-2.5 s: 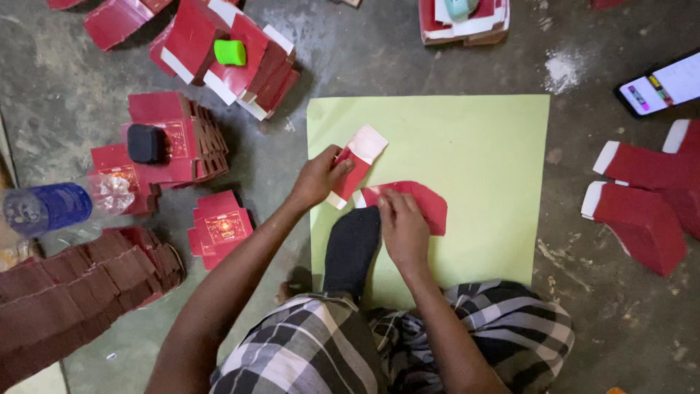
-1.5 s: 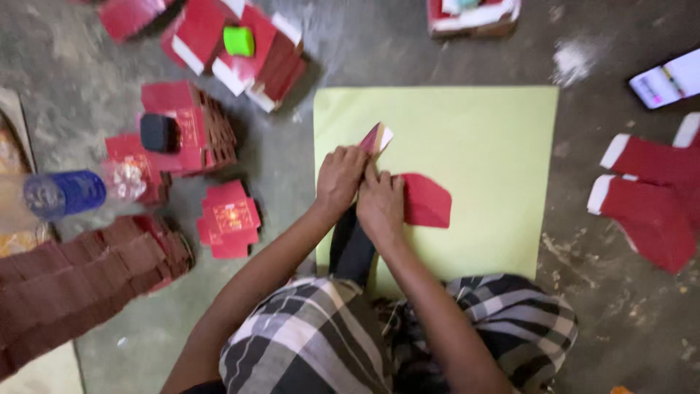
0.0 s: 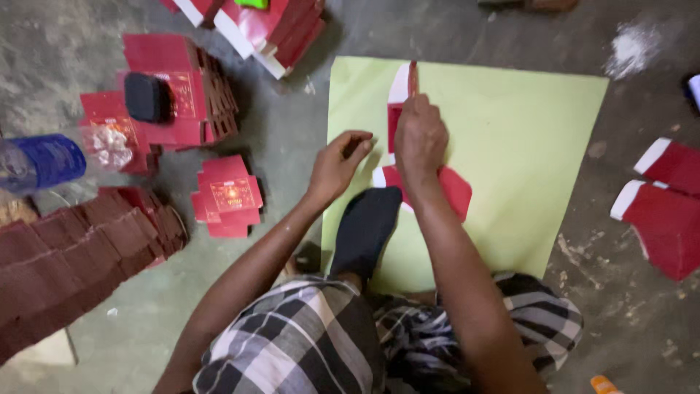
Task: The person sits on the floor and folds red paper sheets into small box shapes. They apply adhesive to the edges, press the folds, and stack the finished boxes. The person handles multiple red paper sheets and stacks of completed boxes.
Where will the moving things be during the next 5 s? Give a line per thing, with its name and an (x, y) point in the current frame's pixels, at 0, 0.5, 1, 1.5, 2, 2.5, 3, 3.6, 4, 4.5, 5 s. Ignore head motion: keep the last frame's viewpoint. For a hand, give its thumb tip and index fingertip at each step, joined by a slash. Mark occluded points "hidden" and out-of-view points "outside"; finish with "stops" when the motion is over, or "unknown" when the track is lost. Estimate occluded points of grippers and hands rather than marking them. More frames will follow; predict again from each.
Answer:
bundle of red paper box blanks: (401, 104) (397, 189) (412, 213) (419, 215) (419, 218) (422, 202) (379, 181) (390, 184) (384, 202) (389, 195) (388, 192)
left hand: (367, 155)/(367, 148) (393, 181)/(400, 177) (401, 223)/(405, 222) (398, 223)/(409, 210) (404, 229)/(410, 225) (400, 211)/(406, 203) (369, 184)/(367, 177) (371, 186)/(373, 173) (368, 212)/(376, 183) (371, 221)/(382, 186) (372, 220)/(378, 185)
right hand: (410, 110)/(411, 111) (408, 187)/(404, 189) (418, 221)/(416, 222) (419, 226)/(420, 219) (417, 228)/(411, 224) (415, 213)/(414, 208) (416, 204)/(414, 194) (422, 205)/(420, 195) (422, 196)/(417, 189) (425, 187)/(419, 182) (419, 188)/(429, 182)

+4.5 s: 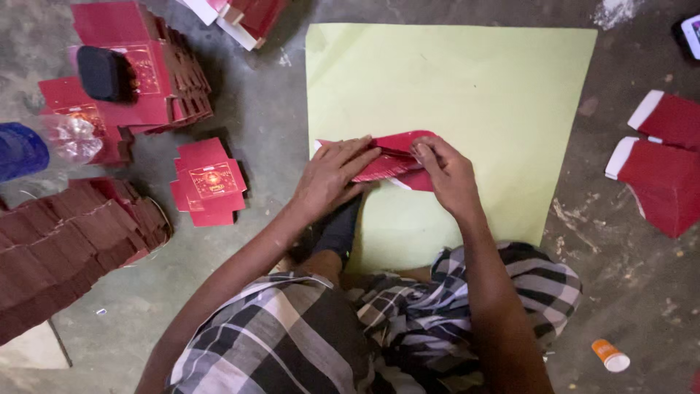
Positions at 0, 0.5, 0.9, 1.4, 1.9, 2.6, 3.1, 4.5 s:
right hand: (423, 151)/(416, 147) (416, 153)/(427, 146) (413, 151)/(423, 138) (407, 147)/(415, 139) (405, 149)/(413, 137) (399, 146)/(408, 136) (396, 145)/(403, 135) (403, 140)/(413, 133)

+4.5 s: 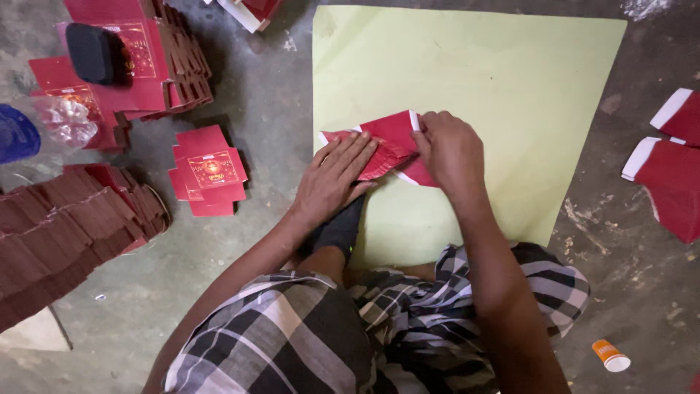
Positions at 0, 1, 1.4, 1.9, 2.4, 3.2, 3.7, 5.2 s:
bundle of red paper box blanks: (383, 144) (380, 144) (376, 140) (374, 139) (379, 139) (370, 139) (367, 139) (361, 140)
left hand: (374, 185)/(372, 140) (373, 183)/(371, 140) (369, 181)/(368, 140) (367, 177)/(366, 139) (358, 168)/(366, 141) (349, 166)/(363, 140) (348, 165)/(360, 138) (343, 165)/(351, 135)
right hand: (413, 132)/(424, 125) (403, 134)/(414, 125) (397, 133)/(409, 119) (395, 133)/(408, 114) (408, 133)/(417, 121) (383, 133)/(389, 118) (379, 133)/(389, 119) (372, 133)/(378, 116)

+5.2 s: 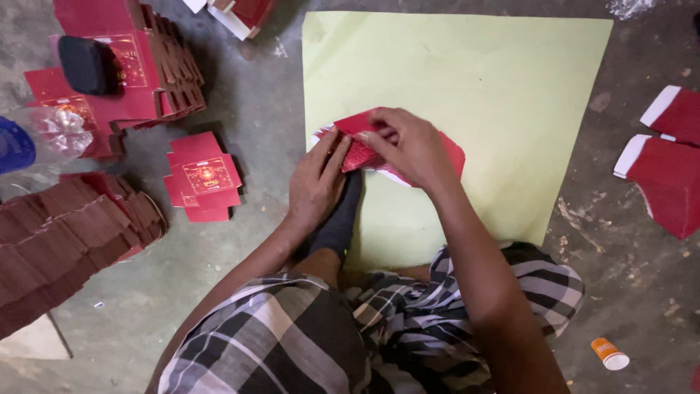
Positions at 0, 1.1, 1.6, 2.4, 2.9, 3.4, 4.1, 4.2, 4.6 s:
bundle of red paper box blanks: (355, 143) (348, 153) (346, 156) (343, 145) (341, 144) (343, 140) (337, 138) stops
small orange paper cup: (609, 353) (594, 357) (553, 342) (558, 350) stops
left hand: (339, 169)/(345, 139) (332, 173)/(341, 148) (329, 175)/(341, 144) (323, 173)/(330, 144) (322, 171)/(325, 142) (323, 170)/(324, 140) (323, 165)/(323, 140) (323, 165)/(322, 138) (322, 165)/(318, 142)
right hand: (365, 137)/(372, 119) (577, 342)/(614, 353) (549, 340)/(582, 344) (355, 129)/(362, 114) (358, 129)/(366, 116) (358, 133)/(364, 113) (350, 131)/(358, 111) (345, 134)/(353, 116) (351, 130)/(359, 117)

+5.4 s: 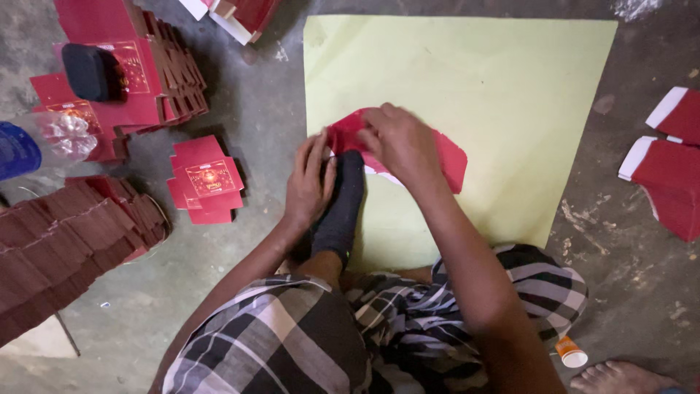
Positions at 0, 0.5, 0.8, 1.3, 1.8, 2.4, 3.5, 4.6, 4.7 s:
fanned stack of red paper box blanks: (416, 160) (409, 155) (409, 154) (404, 151) (396, 154) (402, 166) (390, 178) (451, 262) (449, 260)
left hand: (336, 160)/(325, 131) (365, 142)/(357, 108) (372, 144)/(356, 107) (371, 146)/(354, 107) (366, 152)/(344, 111) (375, 183)/(387, 154) (409, 191)/(387, 174) (446, 300)/(450, 269) (446, 302)/(452, 268)
right hand: (354, 139)/(360, 119) (362, 182)/(368, 163) (303, 208)/(312, 192) (386, 167)/(395, 125) (447, 183)/(461, 174) (431, 193)/(488, 151) (437, 124)/(409, 151) (527, 346)/(602, 315) (527, 343)/(597, 305)

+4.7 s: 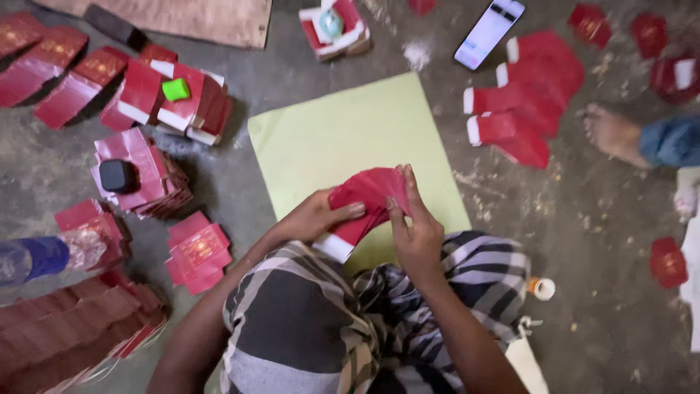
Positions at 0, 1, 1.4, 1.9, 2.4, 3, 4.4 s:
fanned stack of red paper box blanks: (364, 206) (330, 205) (325, 193) (328, 201) (331, 208) (330, 189) (327, 196)
left hand: (361, 213)/(366, 207) (319, 226)/(320, 190) (316, 189)/(322, 186) (316, 189)/(320, 185) (320, 197)/(322, 193) (320, 200)/(316, 193) (325, 192)/(321, 194)
right hand: (397, 199)/(414, 163) (328, 239)/(348, 209) (335, 200)/(353, 173) (333, 199)/(350, 172) (341, 200)/(353, 177) (362, 183)/(361, 165) (331, 154)/(324, 151)

